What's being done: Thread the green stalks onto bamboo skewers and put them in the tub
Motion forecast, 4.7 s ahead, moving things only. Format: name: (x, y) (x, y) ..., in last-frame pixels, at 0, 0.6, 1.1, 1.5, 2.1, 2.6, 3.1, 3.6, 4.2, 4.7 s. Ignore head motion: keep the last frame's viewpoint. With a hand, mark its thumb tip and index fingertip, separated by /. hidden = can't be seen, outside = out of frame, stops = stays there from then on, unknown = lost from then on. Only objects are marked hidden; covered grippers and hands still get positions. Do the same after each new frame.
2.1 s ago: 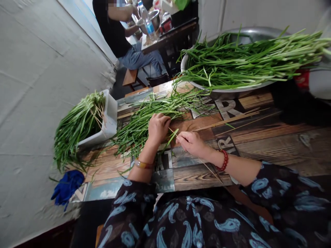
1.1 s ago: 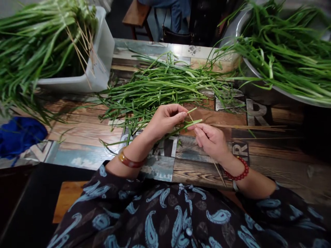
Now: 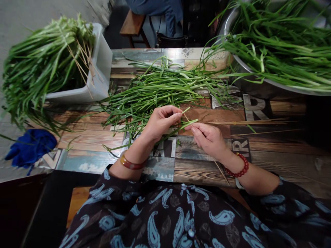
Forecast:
small bunch of green stalks: (181, 127) (181, 128) (180, 126) (176, 125) (174, 131) stops
left hand: (185, 115)/(184, 116) (186, 117)/(184, 120) (190, 124)/(191, 122) (189, 121)/(183, 131) (178, 109)/(180, 109) (183, 96)/(183, 94) (182, 111)/(184, 109) (184, 112)/(183, 115) stops

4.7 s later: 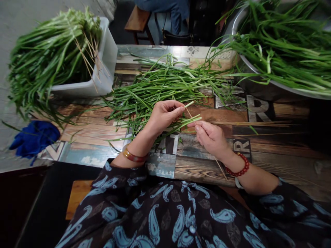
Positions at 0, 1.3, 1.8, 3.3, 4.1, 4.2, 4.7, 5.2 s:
left hand: (188, 109)/(186, 112) (186, 110)/(184, 114) (192, 118)/(192, 119) (196, 86)/(196, 88) (186, 108)/(186, 109) (186, 109)/(186, 110) (186, 109)/(185, 112) (186, 109)/(184, 112)

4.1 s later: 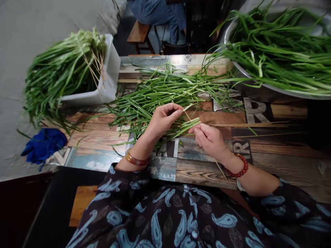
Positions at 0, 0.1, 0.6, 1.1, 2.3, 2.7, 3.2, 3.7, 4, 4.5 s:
small bunch of green stalks: (178, 132) (179, 131) (179, 130) (178, 130) (180, 126) (178, 125) (176, 124) (173, 126) (176, 121) (172, 126)
green stalk: (164, 123) (165, 123) (165, 123) (164, 124) (169, 128) hidden hidden hidden hidden hidden
left hand: (185, 112)/(185, 112) (185, 113)/(185, 114) (184, 113)/(184, 116) (184, 113)/(183, 116) (187, 114)/(190, 115) (188, 117)/(186, 125) (188, 117)/(186, 122) (179, 94)/(182, 94) (175, 91)/(179, 92) (171, 101)/(175, 103)

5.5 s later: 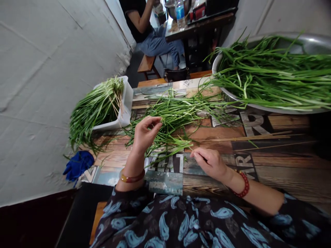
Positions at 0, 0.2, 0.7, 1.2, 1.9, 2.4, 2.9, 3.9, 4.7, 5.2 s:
bamboo skewer: (207, 164) (207, 163) (204, 158) (204, 157) stops
small bunch of green stalks: (172, 149) (173, 148) (174, 146) (176, 145) (180, 144) (181, 145) (181, 145) (181, 145) (180, 145) (180, 142)
green stalk: hidden hidden hidden (162, 132) (168, 141) (167, 139) (167, 140) (167, 139) (168, 142) hidden
left hand: (162, 125)/(163, 122) (154, 133)/(156, 133) (169, 116)/(170, 116) (179, 120)/(178, 121) (185, 132)/(185, 133) (183, 130)/(183, 131) (183, 129)/(183, 132) (183, 130)/(183, 132) (185, 132)/(184, 136) (190, 138)/(191, 142)
right hand: (196, 153)/(192, 158) (196, 153)/(192, 159) (197, 150)/(193, 154) (198, 149)/(193, 154) (198, 148)/(191, 148) (197, 149)/(190, 147) (197, 149)/(190, 148) (198, 149)/(190, 147) (197, 149)/(191, 150) (196, 147)/(193, 152)

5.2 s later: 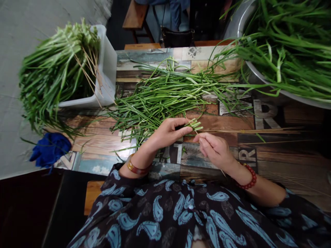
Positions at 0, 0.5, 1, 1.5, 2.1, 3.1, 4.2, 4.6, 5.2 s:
left hand: (194, 129)/(194, 133) (195, 130)/(188, 139) (180, 108)/(183, 109) (178, 104)/(179, 104) (182, 111)/(182, 112) (187, 118)/(188, 120) (188, 119)/(186, 123) (191, 122)/(190, 125) (193, 125)/(192, 129)

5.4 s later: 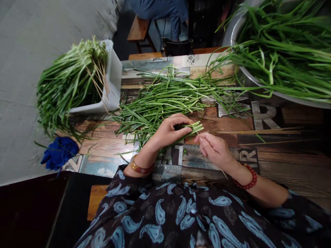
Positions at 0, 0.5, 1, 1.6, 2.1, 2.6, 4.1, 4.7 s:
left hand: (193, 130)/(194, 128) (188, 121)/(189, 120) (193, 107)/(193, 109) (188, 118)/(190, 119) (188, 120)/(188, 121) (188, 120)/(188, 121) (188, 121)/(186, 124) (189, 125)/(189, 127)

